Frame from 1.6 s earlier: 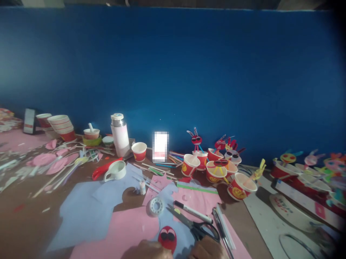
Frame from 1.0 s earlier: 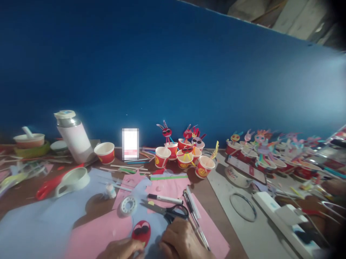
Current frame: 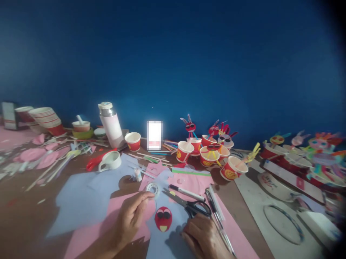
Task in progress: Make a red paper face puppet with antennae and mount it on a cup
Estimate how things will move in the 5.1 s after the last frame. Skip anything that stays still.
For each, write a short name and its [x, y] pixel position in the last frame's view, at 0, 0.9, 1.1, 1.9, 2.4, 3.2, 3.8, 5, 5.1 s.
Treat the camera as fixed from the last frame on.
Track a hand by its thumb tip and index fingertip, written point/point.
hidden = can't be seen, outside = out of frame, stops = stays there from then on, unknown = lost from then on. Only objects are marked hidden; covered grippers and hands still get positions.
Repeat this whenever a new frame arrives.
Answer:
left hand: [146, 200]/[153, 197] [135, 190]/[141, 187] [131, 186]/[135, 185] [133, 185]/[133, 192] [136, 187]/[132, 197] [137, 191]/[132, 200] [138, 192]/[133, 201] [147, 210]/[141, 222] [147, 210]/[142, 222]
right hand: [184, 232]/[185, 240] [183, 230]/[184, 240] [182, 230]/[183, 239] [183, 231]/[184, 241] [183, 231]/[184, 239] [183, 231]/[185, 240] [183, 229]/[185, 237] [167, 217]/[164, 209] [167, 217]/[164, 210]

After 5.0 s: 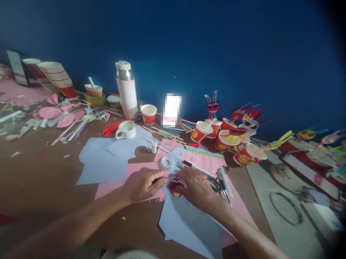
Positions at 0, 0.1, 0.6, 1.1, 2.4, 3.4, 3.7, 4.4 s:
red paper face with black eyes: [176, 186] [176, 186] [176, 188] [176, 191] [174, 177] stops
small yellow paper mouth: [176, 194] [176, 194] [176, 195] hidden [170, 185] hidden hidden hidden
left hand: [164, 177]/[158, 186] [164, 178]/[158, 186] [165, 178]/[158, 187] [166, 177]/[162, 185] [166, 182]/[164, 188] [171, 186]/[166, 192] stops
right hand: [179, 186]/[177, 179] [179, 186]/[177, 180] [179, 184]/[178, 180] [181, 189]/[176, 180] [174, 187]/[173, 190] stops

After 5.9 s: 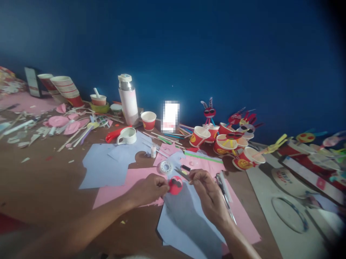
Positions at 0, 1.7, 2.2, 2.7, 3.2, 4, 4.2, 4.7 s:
small yellow paper mouth: hidden hidden [178, 198] [178, 188] [176, 188] [171, 180] [169, 179] [168, 177]
right hand: [196, 180]/[194, 183] [186, 201]/[181, 204] [184, 200]/[179, 203] [184, 191]/[185, 191] [180, 192]/[179, 197] [202, 170]/[200, 173] [201, 170]/[199, 173] [204, 168]/[203, 170]

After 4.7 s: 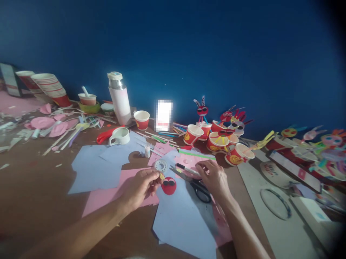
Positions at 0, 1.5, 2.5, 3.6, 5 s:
small yellow paper mouth: [162, 176] [168, 191] [166, 190] [180, 194] [182, 192]
left hand: [161, 174]/[161, 179] [168, 186]/[168, 195] [165, 185]/[164, 196] [159, 174]/[163, 179] [150, 154]/[147, 153]
right hand: [197, 165]/[197, 168] [218, 187]/[218, 189] [171, 192]/[168, 196] [187, 194]/[188, 201] [190, 193]/[189, 195]

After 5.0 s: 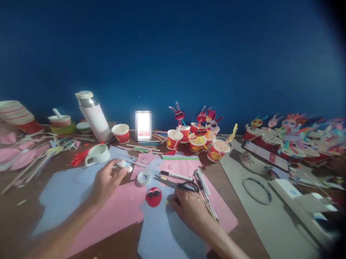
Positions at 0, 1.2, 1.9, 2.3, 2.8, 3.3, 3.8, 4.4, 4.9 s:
white glue stick: [124, 166] [163, 210] [160, 199] [161, 198] [163, 201] [161, 200] stops
left hand: [129, 168]/[127, 167] [164, 216]/[166, 211] [164, 206]/[164, 204] [167, 203]/[166, 204] [162, 201]/[164, 197] [156, 199]/[159, 195] [155, 197]/[159, 193] stops
right hand: [177, 200]/[176, 203] [177, 201]/[178, 204] [180, 198]/[178, 201] [169, 202]/[167, 210] [167, 208]/[166, 213] [172, 201]/[171, 214] [171, 205]/[170, 210] [174, 201]/[174, 211] [174, 202]/[174, 211]

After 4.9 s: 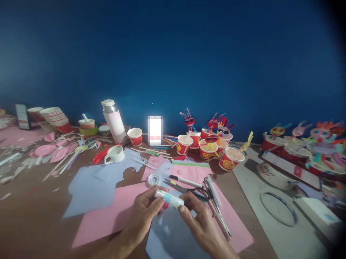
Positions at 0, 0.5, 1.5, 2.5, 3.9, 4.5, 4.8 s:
white glue stick: [170, 199] [171, 199] [171, 201] [187, 202] [179, 200] stops
left hand: [165, 197]/[168, 194] [166, 197]/[169, 194] [166, 199]/[169, 194] [166, 234]/[172, 236] [169, 243]/[166, 248] stops
right hand: [182, 205]/[182, 214] [182, 203]/[182, 215] [185, 195]/[180, 218] [182, 203]/[184, 202] [174, 200]/[179, 201] stops

